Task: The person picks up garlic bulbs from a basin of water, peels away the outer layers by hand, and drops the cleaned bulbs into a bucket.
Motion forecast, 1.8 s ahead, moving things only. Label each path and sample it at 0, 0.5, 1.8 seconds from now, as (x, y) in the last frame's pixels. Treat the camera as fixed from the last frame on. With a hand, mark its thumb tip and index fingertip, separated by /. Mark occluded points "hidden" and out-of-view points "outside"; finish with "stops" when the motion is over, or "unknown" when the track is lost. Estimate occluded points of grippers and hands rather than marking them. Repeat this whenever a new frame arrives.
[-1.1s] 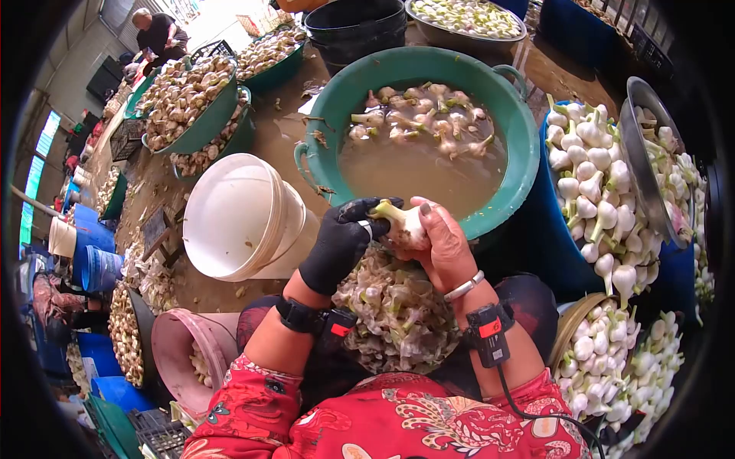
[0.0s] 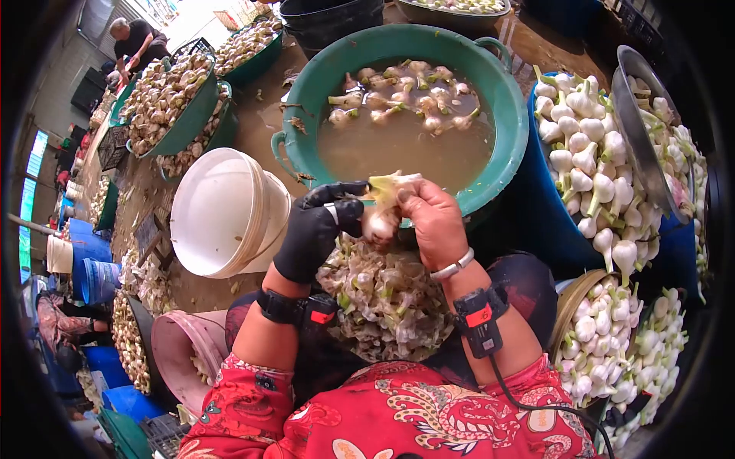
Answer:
garlic bulb: (381, 218) (367, 208) (386, 195)
left hand: (352, 206)/(358, 191) (339, 195)/(344, 184) (377, 212)/(370, 201)
right hand: (408, 196)/(398, 194) (397, 220)/(393, 200) (402, 201)/(407, 202)

